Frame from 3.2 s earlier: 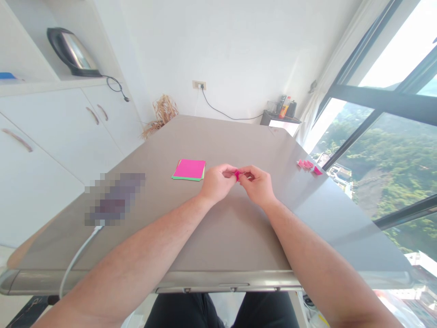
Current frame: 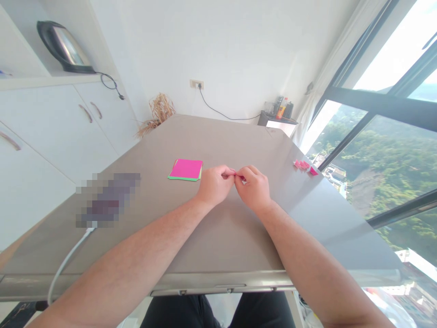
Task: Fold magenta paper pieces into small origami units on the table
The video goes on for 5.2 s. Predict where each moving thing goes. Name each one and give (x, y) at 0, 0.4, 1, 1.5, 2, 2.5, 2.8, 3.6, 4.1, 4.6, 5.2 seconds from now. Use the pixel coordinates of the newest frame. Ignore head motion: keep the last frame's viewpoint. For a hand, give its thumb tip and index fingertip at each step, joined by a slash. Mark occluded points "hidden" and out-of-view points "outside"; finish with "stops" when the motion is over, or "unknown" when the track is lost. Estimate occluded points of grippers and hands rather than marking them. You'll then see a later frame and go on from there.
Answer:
left hand: (233, 177)/(237, 175) (236, 175)/(234, 176) (234, 184)/(232, 189) (229, 175)/(226, 181) (232, 174)/(232, 177) (233, 176)/(234, 170) (233, 177)/(235, 170) (236, 175)/(235, 169) (237, 175)/(236, 168) (235, 175)/(237, 167) (239, 173)/(236, 163)
right hand: (240, 175)/(237, 180) (242, 174)/(237, 174) (238, 179)/(232, 181) (237, 179)/(230, 174) (236, 177)/(233, 172) (238, 176)/(235, 175) (238, 175)/(235, 175) (238, 175)/(236, 173) stops

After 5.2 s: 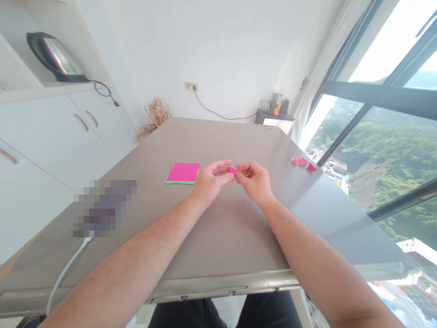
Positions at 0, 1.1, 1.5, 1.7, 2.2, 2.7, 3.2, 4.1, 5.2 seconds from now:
left hand: (236, 174)/(233, 163) (239, 176)/(234, 171) (234, 172)/(233, 170) (231, 173)/(233, 170) (230, 174)/(234, 173) (232, 172)/(234, 170) (238, 175)/(236, 172) (233, 173)/(232, 172) (232, 175)/(230, 174)

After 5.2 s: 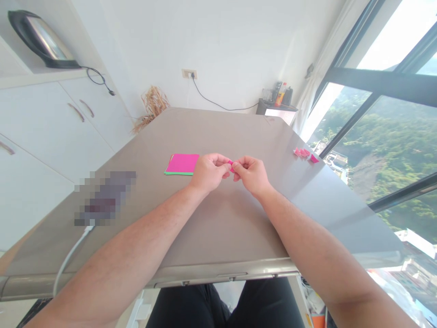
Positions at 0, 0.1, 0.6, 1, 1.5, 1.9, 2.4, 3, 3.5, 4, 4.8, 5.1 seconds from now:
left hand: (233, 166)/(231, 165) (232, 166)/(230, 164) (230, 164)/(229, 165) (234, 169)/(231, 169) (232, 169)/(231, 173) (231, 171)/(231, 176) (231, 168)/(233, 172) (229, 167)/(229, 170) stops
right hand: (233, 165)/(235, 170) (232, 165)/(234, 170) (228, 170)/(232, 173) (235, 166)/(231, 163) (237, 168)/(236, 172) (237, 167)/(236, 173) (237, 166)/(234, 173) (233, 166)/(232, 170) (234, 165)/(232, 167) (233, 166)/(228, 163) (235, 169)/(229, 168) (234, 165)/(236, 164)

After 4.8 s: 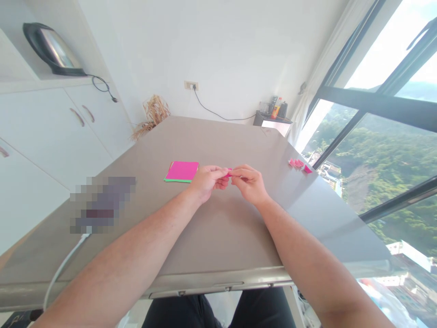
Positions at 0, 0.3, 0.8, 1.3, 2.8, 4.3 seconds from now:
left hand: (230, 170)/(229, 175) (229, 172)/(228, 176) (231, 174)/(231, 178) (235, 175)/(230, 178) (234, 179)/(229, 183) (232, 176)/(226, 184)
right hand: (233, 178)/(227, 177) (232, 174)/(234, 173) stops

